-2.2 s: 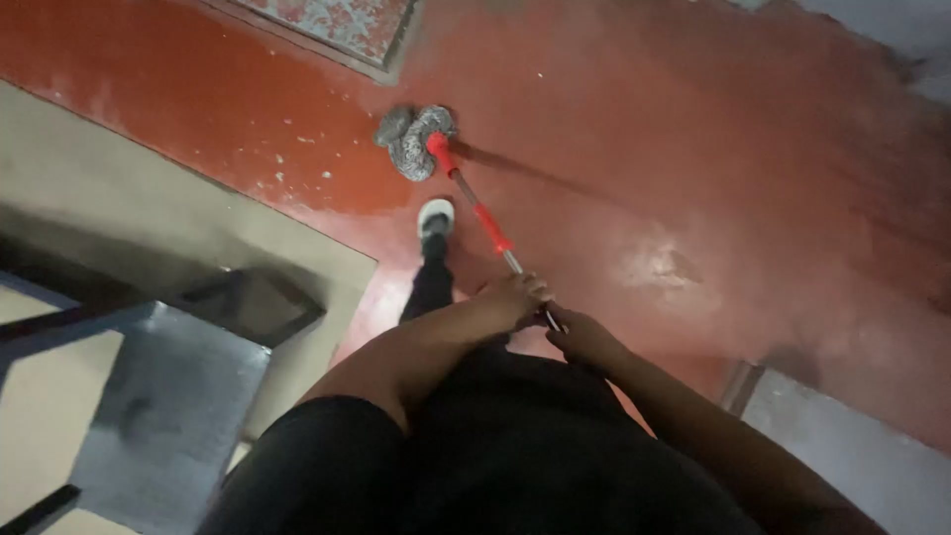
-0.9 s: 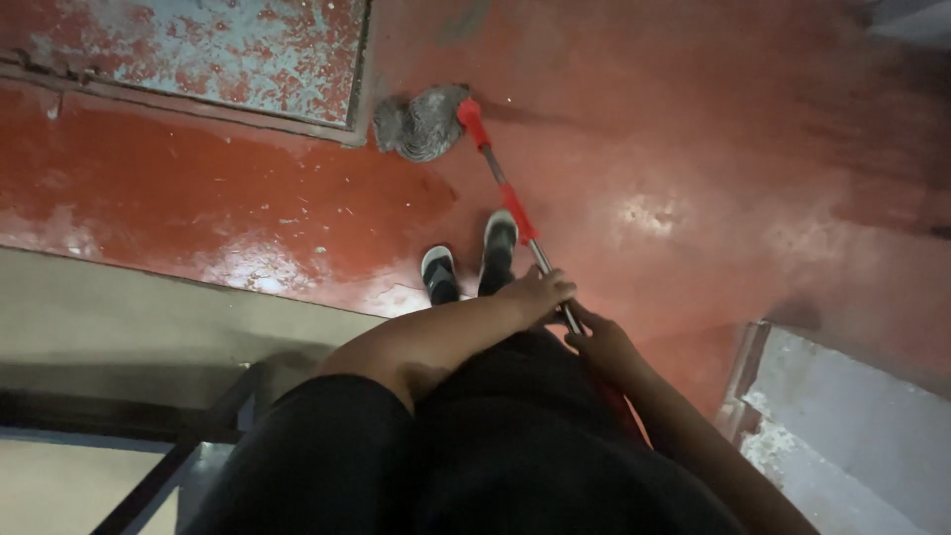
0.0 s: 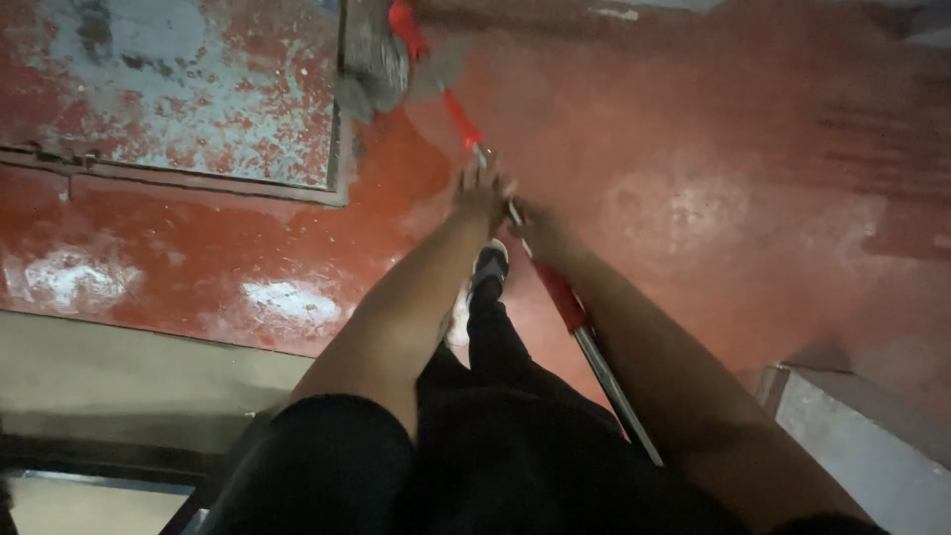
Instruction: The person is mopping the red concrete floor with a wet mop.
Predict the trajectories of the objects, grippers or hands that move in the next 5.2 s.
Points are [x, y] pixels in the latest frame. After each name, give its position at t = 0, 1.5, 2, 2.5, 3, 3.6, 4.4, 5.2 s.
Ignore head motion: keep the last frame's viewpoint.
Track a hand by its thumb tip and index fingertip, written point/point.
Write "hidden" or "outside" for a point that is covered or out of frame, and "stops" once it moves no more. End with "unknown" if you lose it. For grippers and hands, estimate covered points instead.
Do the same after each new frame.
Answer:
string mop with red and steel handle: [475, 146] [482, 183] [541, 309] [528, 288] [541, 358] [586, 410] [448, 298] [622, 431]
left hand: [507, 214]/[513, 176] [511, 245]/[521, 214] [564, 387]/[584, 353] [540, 367]/[549, 322] [559, 425]/[578, 386] [619, 508]/[631, 488] [490, 357]/[489, 316] outside/[647, 496]
right hand: [515, 231]/[508, 206] [524, 283]/[518, 256] [593, 434]/[584, 392] [568, 397]/[558, 363] [589, 474]/[581, 434] [641, 534]/[638, 495] [484, 377]/[483, 348] outside/[656, 528]

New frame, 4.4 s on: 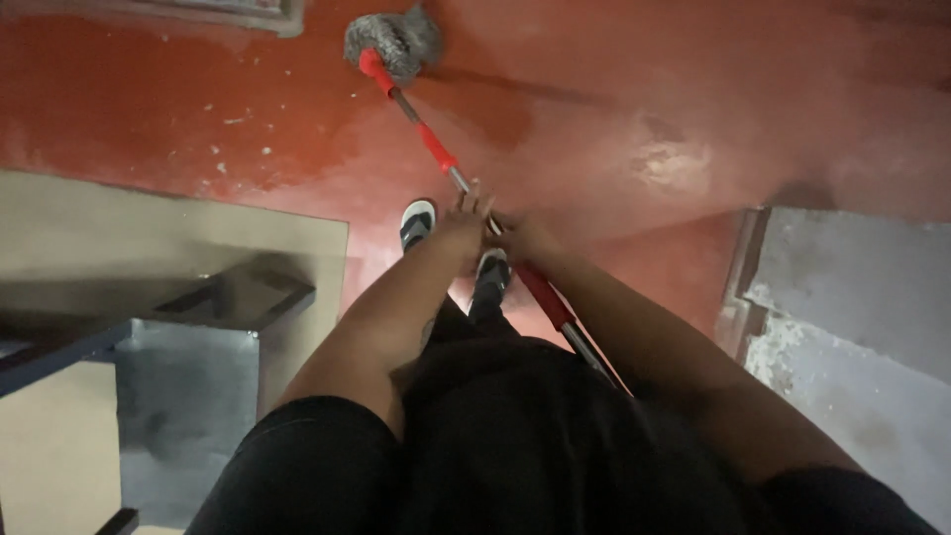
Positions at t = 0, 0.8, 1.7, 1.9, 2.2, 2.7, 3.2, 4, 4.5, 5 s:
string mop with red and steel handle: [452, 168] [621, 297] [605, 96] [605, 12] [613, 95] [620, 207] [665, 25] [638, 214] [752, 55] outside
left hand: [491, 237]/[492, 194] [630, 405]/[640, 364] [590, 217]/[628, 167] [583, 156]/[618, 88] [582, 223]/[596, 196] [567, 315]/[582, 312] [598, 180]/[651, 122] [592, 327]/[601, 324] [686, 183]/[705, 172] [758, 32]/outside
right hand: [486, 245]/[486, 219] [649, 415]/[648, 385] [603, 224]/[604, 201] [600, 143]/[600, 119] [597, 239]/[600, 215] [567, 342]/[584, 316] [632, 164]/[638, 136] [617, 352]/[612, 329] [714, 197]/[702, 182] outside

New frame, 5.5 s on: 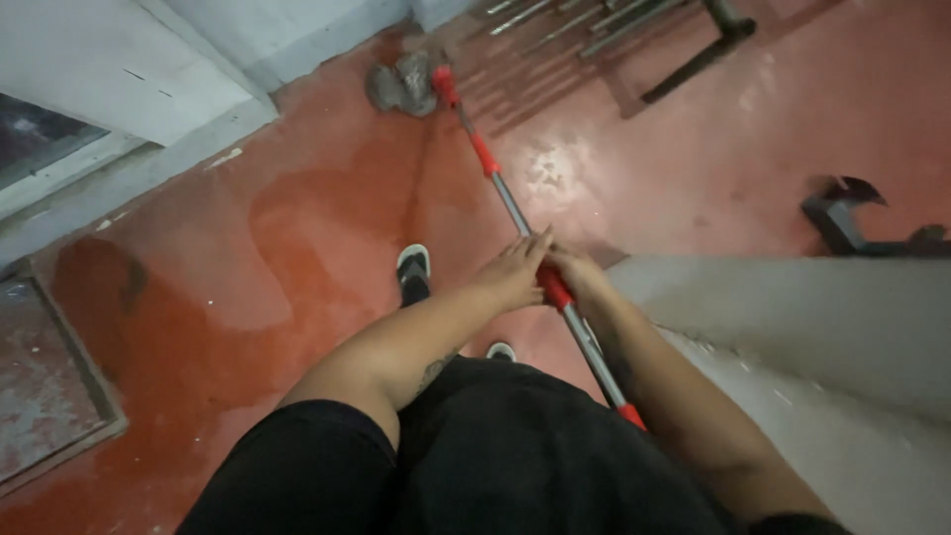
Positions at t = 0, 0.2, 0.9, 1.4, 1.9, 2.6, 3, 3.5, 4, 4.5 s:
string mop with red and steel handle: [493, 171] [507, 219] [507, 261] [512, 179] [503, 214] [529, 342] [468, 235] [439, 210] [542, 329] [511, 299]
left hand: [549, 304]/[550, 228] [567, 345]/[569, 279] [562, 364]/[577, 336] [539, 278]/[551, 241] [557, 304]/[558, 272] [623, 429]/[625, 412] [535, 302]/[538, 294] [494, 277]/[497, 254] [629, 442]/[632, 415] [588, 387]/[587, 371]
right hand: [545, 252]/[533, 244] [583, 335]/[566, 303] [574, 394]/[574, 344] [546, 288]/[545, 252] [564, 320]/[557, 292] [660, 461]/[649, 416] [550, 343]/[546, 300] [509, 318]/[504, 270] [664, 467]/[653, 425] [621, 426]/[608, 375]

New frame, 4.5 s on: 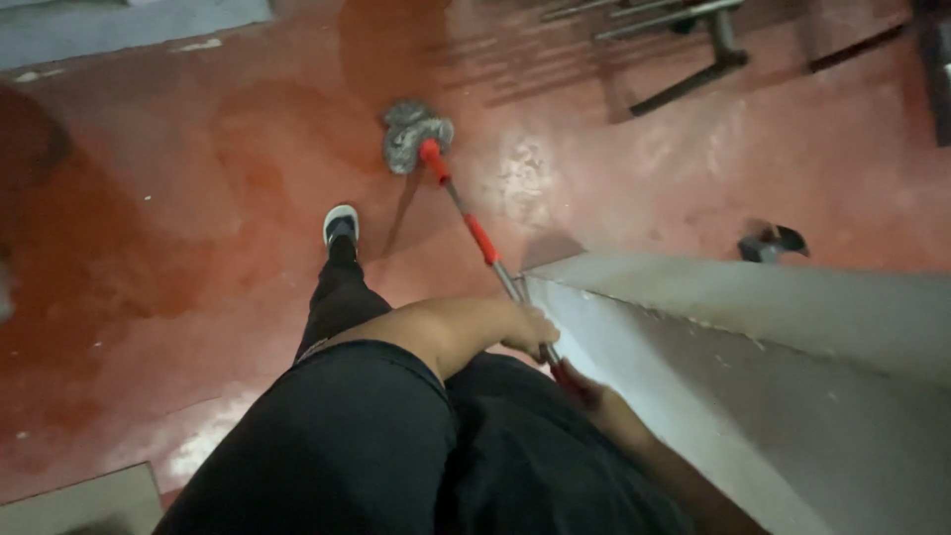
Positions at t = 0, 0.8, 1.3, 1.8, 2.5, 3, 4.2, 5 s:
string mop with red and steel handle: [493, 260] [404, 111] [420, 236] [398, 131] [408, 200] [463, 342] [425, 281] [539, 424]
left hand: [536, 366]/[538, 353] [422, 203]/[440, 178] [444, 328]/[456, 322] [418, 197]/[419, 197] [417, 293]/[440, 255] [470, 445]/[487, 429] [412, 367]/[446, 339] outside/[543, 515]
right hand: [559, 408]/[561, 359] [421, 208]/[418, 193] [472, 344]/[460, 339] [422, 229]/[423, 196] [429, 302]/[435, 267] [475, 466]/[486, 432] [438, 383]/[441, 345] outside/[552, 518]

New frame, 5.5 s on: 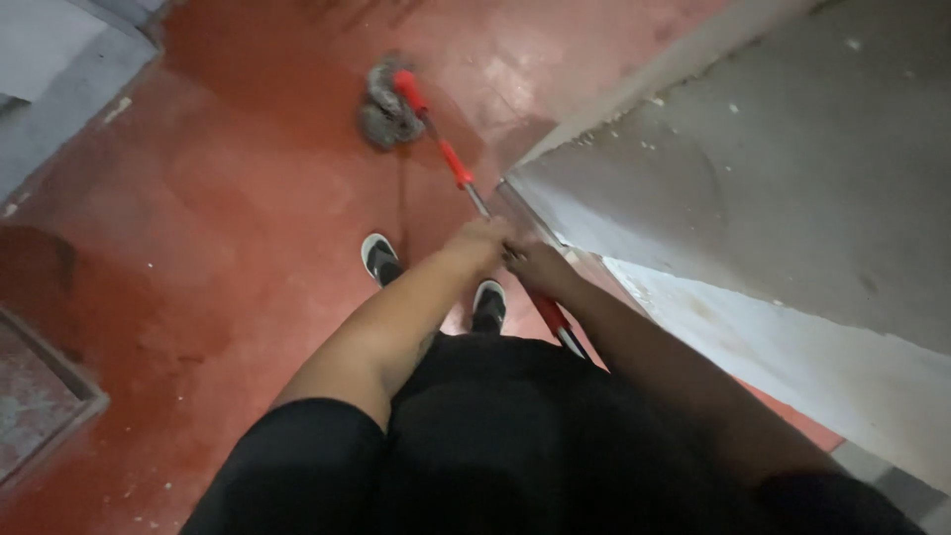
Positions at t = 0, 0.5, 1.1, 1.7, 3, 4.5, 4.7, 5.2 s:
string mop with red and steel handle: [468, 183] [431, 158] [471, 114] [417, 33] [452, 120] [413, 92] [441, 144] [436, 157]
left hand: [508, 255]/[509, 238] [469, 245]/[474, 213] [555, 219]/[553, 201] [480, 118]/[474, 103] [506, 201]/[502, 179] [554, 217]/[550, 202] [555, 237]/[548, 221] [499, 209]/[501, 211]
right hand: [504, 261]/[502, 243] [476, 242]/[470, 217] [560, 216]/[541, 203] [496, 130]/[481, 116] [510, 230]/[482, 237] [450, 188]/[455, 196] [508, 216]/[504, 221] [530, 238]/[524, 245]

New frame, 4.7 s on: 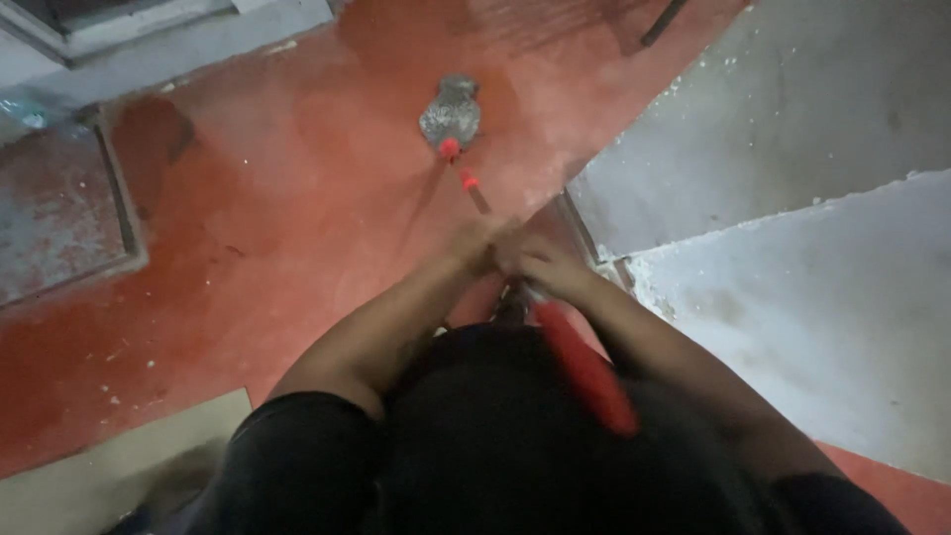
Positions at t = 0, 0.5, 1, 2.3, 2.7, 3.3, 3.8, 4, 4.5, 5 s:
string mop with red and steel handle: [473, 186] [466, 199] [437, 184] [283, 31] [288, 46] [414, 153] [447, 211] [439, 204] [414, 188] [531, 252]
left hand: [544, 295]/[542, 279] [506, 262]/[508, 265] [482, 244]/[475, 239] [353, 112]/[353, 104] [371, 131]/[356, 125] [484, 234]/[474, 221] [527, 291]/[513, 284] [511, 282]/[492, 278] [448, 248]/[453, 231] [579, 328]/[589, 307]
right hand: [510, 265]/[505, 269] [522, 291]/[516, 297] [479, 257]/[471, 260] [333, 122]/[356, 145] [328, 142]/[355, 170] [461, 238]/[489, 294] [544, 327]/[550, 365] [534, 346]/[529, 356] [466, 286]/[471, 305] [683, 415]/[660, 440]

